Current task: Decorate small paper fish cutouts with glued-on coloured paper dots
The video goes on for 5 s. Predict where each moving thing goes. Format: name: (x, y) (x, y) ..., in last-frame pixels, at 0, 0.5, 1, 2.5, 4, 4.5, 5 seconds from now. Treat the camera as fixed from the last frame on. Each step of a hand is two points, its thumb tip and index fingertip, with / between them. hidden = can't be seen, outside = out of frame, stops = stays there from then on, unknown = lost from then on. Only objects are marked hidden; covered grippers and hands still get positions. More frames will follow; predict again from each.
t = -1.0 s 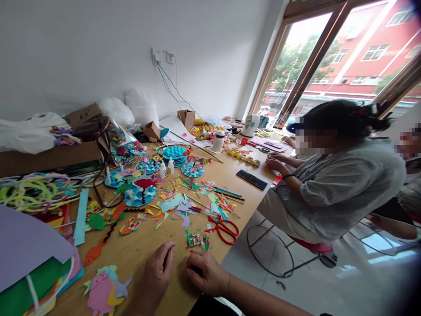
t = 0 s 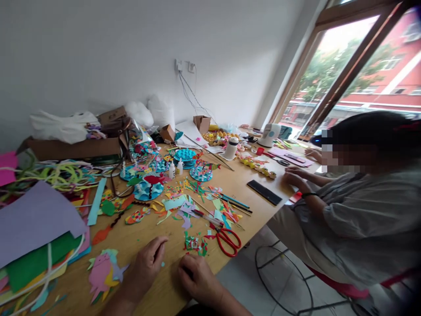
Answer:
left hand: (164, 246)/(169, 242) (144, 230)/(148, 220) (140, 231)/(150, 221) (134, 226)/(134, 225) (91, 267)/(85, 254) unknown
right hand: (181, 272)/(182, 278) (177, 263)/(176, 268) (155, 222)/(159, 228) (164, 244)/(165, 250) (188, 254)/(184, 259) (159, 281)/(150, 276) (133, 278)/(125, 264)

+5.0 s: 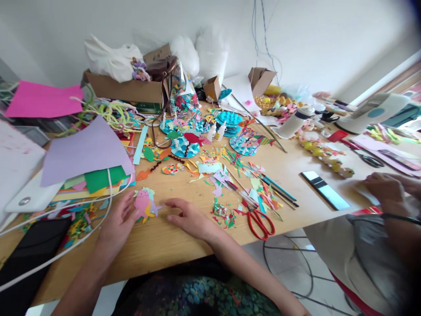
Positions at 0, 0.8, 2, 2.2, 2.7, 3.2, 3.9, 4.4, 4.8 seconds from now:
light green paper fish: hidden hidden hidden hidden hidden (151, 201) (151, 201) (156, 198) (173, 193)
light green paper fish: (149, 192) (149, 192) (139, 195) (139, 194) (143, 193) (159, 188) (160, 191) (161, 194) (181, 185)
left hand: (143, 208)/(137, 193) (139, 211)/(138, 197) (153, 223)/(157, 210) (151, 221)/(156, 209) (143, 219)/(152, 208) (138, 220)/(149, 212) (145, 219)/(149, 211) (145, 219)/(149, 209) (154, 214)/(154, 203)
right hand: (168, 219)/(162, 205) (151, 215)/(144, 204) (149, 192)/(147, 190) (148, 194)/(146, 193) (149, 195)/(146, 189) (163, 186)/(158, 184) (152, 204)/(150, 198) (163, 199)/(159, 193) (178, 193)/(178, 187)

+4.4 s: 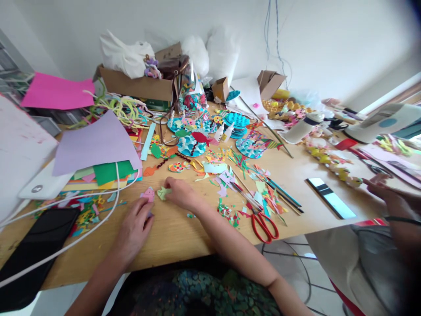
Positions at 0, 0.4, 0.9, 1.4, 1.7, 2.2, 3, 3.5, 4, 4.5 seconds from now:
light green paper fish: (162, 194) (181, 190) (176, 191) (174, 194) (173, 189) (170, 177) (181, 202) (183, 210) (185, 212) (189, 211)
light green paper fish: (167, 190) (188, 183) (193, 181) (186, 197) stops
left hand: (151, 214)/(155, 205) (160, 210)/(160, 199) (174, 191)/(175, 181) (172, 195)/(172, 183) (172, 191)/(171, 179) (170, 181)/(166, 170) (179, 203)/(180, 193) (179, 211)/(184, 202) (174, 212)/(181, 206) (181, 218)/(188, 219)
right hand: (169, 196)/(165, 189) (185, 191)/(185, 185) (189, 189)/(189, 187) (194, 191)/(189, 187) (194, 216)/(189, 210) (197, 232)/(193, 216) (216, 212)/(211, 207) (209, 213)/(205, 211) (225, 208)/(220, 205) (232, 202)/(229, 201)

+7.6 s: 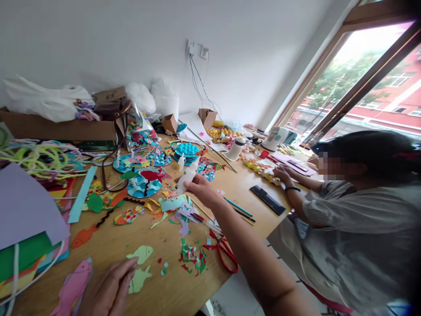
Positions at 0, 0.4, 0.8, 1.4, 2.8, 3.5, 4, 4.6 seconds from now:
white glue bottle: (187, 176) (163, 245) (165, 256) (163, 254) (169, 234) (182, 234) stops
right hand: (185, 183)/(181, 179) (169, 252)/(159, 244) (164, 270)/(172, 239) (163, 252)/(170, 239) (163, 236)/(170, 225) (174, 236)/(178, 223) stops

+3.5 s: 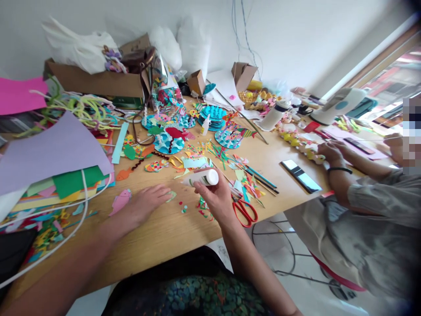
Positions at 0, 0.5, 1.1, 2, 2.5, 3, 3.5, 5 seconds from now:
white glue bottle: (203, 178) (204, 179) (204, 180) (206, 179) (193, 181) (176, 183) (173, 183) (170, 183)
light green paper fish: (171, 195) (170, 194) (168, 200) (167, 201) (165, 198) stops
left hand: (160, 200)/(173, 198) (167, 197)/(171, 193) (162, 199)/(172, 197) (163, 198)/(173, 197) (167, 201)/(162, 195) (156, 216)/(163, 205) stops
right hand: (194, 183)/(199, 174) (195, 184)/(200, 175) (196, 184)/(199, 175) (197, 185)/(201, 175) (183, 187)/(190, 180) (166, 190)/(175, 186) (163, 189)/(173, 187) (162, 189)/(170, 187)

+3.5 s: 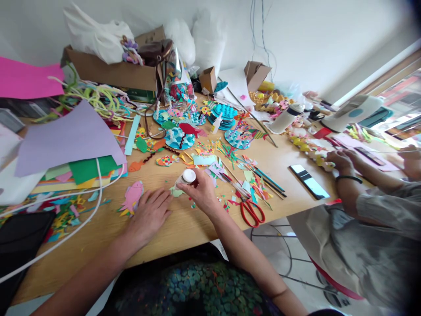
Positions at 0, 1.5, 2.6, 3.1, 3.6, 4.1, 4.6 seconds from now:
right hand: (177, 183)/(186, 182) (175, 183)/(183, 181) (173, 182)/(179, 177) (174, 189)/(181, 183) (175, 190)/(182, 185) (177, 185)/(184, 181) (177, 182)/(184, 178)

